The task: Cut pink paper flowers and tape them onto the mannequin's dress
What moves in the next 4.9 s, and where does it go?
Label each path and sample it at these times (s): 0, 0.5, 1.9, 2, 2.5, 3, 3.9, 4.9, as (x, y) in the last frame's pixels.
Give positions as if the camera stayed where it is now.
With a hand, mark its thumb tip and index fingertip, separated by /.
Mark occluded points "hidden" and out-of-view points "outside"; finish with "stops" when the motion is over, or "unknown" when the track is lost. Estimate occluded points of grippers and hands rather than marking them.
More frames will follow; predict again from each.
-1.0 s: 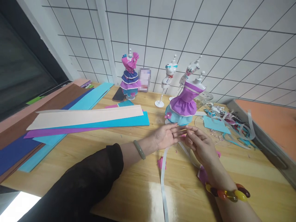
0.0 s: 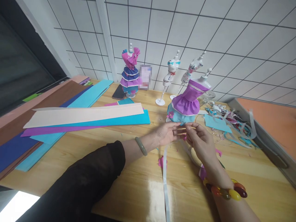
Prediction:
pink paper flower: (162, 162) (162, 162) (162, 162) (162, 162) (162, 162) (165, 160) (183, 124) (186, 122)
right hand: (187, 126)/(185, 126) (187, 124)/(184, 126) (188, 124)/(187, 128) (192, 123)/(191, 130) (163, 154)/(168, 163) (169, 160)/(171, 166) (186, 127)/(186, 128) (186, 123)/(185, 126)

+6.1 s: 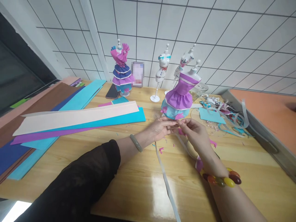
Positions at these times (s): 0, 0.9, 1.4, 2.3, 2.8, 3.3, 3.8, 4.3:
pink paper flower: (179, 116) (179, 117) (176, 117) (172, 115) stops
left hand: (178, 124)/(179, 120) (177, 127)/(177, 123) (176, 126)/(175, 124) (172, 121)/(174, 121) (173, 121)/(174, 122) (173, 121)/(174, 122) (174, 121)/(174, 122) (171, 117)/(166, 122)
right hand: (179, 121)/(180, 125) (219, 83)/(223, 70) (192, 68)/(192, 63) unknown

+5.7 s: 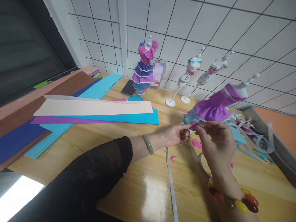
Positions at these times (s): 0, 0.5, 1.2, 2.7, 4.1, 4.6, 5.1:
yellow and black thread snips: (242, 166) (242, 166) (242, 166) (242, 166) (242, 166) (239, 162) (237, 158)
tape roll with trailing backing strip: (205, 165) (205, 165) (205, 165) (216, 161) hidden hidden (207, 161)
left hand: (192, 125)/(190, 130) (197, 136)/(195, 139) (205, 159)/(201, 160) (206, 153)/(202, 157) (206, 167)/(198, 156) (206, 163)/(193, 156) (199, 156)/(194, 154)
right hand: (197, 127)/(207, 125) (206, 148)/(212, 147) (220, 168)/(219, 164) (209, 171)/(208, 171) unknown

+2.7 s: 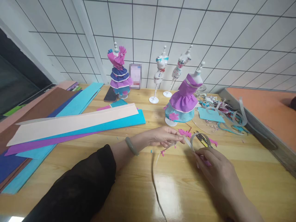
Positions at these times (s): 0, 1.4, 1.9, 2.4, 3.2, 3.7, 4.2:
yellow and black thread snips: (203, 141) (203, 141) (202, 140) (200, 138) (217, 139) (191, 146) (189, 144)
tape roll with trailing backing strip: (200, 144) hidden hidden (191, 148) stops
left hand: (186, 140)/(185, 145) (188, 153)/(184, 144) (189, 149)/(179, 146) (183, 144)/(179, 143) (184, 145)/(182, 141) (184, 146)/(184, 141) (184, 148)/(184, 142)

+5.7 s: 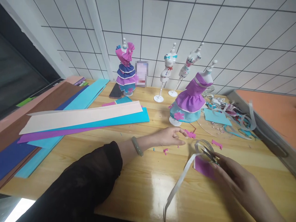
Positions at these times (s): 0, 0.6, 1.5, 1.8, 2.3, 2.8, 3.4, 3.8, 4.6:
yellow and black thread snips: (214, 158) (192, 171) (216, 166) (223, 164) hidden hidden hidden hidden hidden
tape roll with trailing backing strip: (205, 151) (189, 153) (189, 152) (186, 152) stops
small purple paper square: (203, 166) (190, 159) (193, 160) stops
left hand: (188, 146)/(189, 138) (187, 153)/(193, 140) (187, 152)/(191, 138) (191, 143)/(193, 136) (191, 138)/(193, 133) (190, 135)/(191, 129) (182, 127)/(183, 126) (177, 120)/(170, 125) (177, 117)/(172, 123)
right hand: (212, 167)/(209, 156) (195, 172)/(184, 162) unknown

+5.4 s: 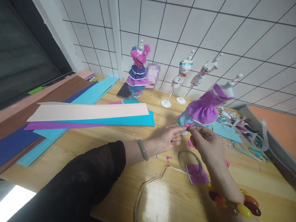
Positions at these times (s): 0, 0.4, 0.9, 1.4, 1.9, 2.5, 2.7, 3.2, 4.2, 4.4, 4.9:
thin white tape ring: hidden hidden hidden (199, 143) (199, 143) (199, 143) (199, 143) (199, 143) (216, 147) (220, 148) (221, 157)
left hand: (187, 127)/(180, 132) (188, 128)/(185, 130) (185, 127)/(182, 131) (180, 121)/(177, 133) (179, 132)/(179, 136) (178, 130)/(188, 138) (178, 131)/(188, 138) (181, 133)/(183, 135) unknown
right hand: (188, 126)/(189, 132) (188, 127)/(189, 135) (195, 128)/(194, 135) (187, 146)/(194, 158) (197, 150)/(201, 157) (183, 149)/(180, 150) (180, 148)/(177, 149) (175, 155)/(173, 155) (163, 177)/(160, 180) (163, 176)/(159, 178) (161, 175)/(158, 177)

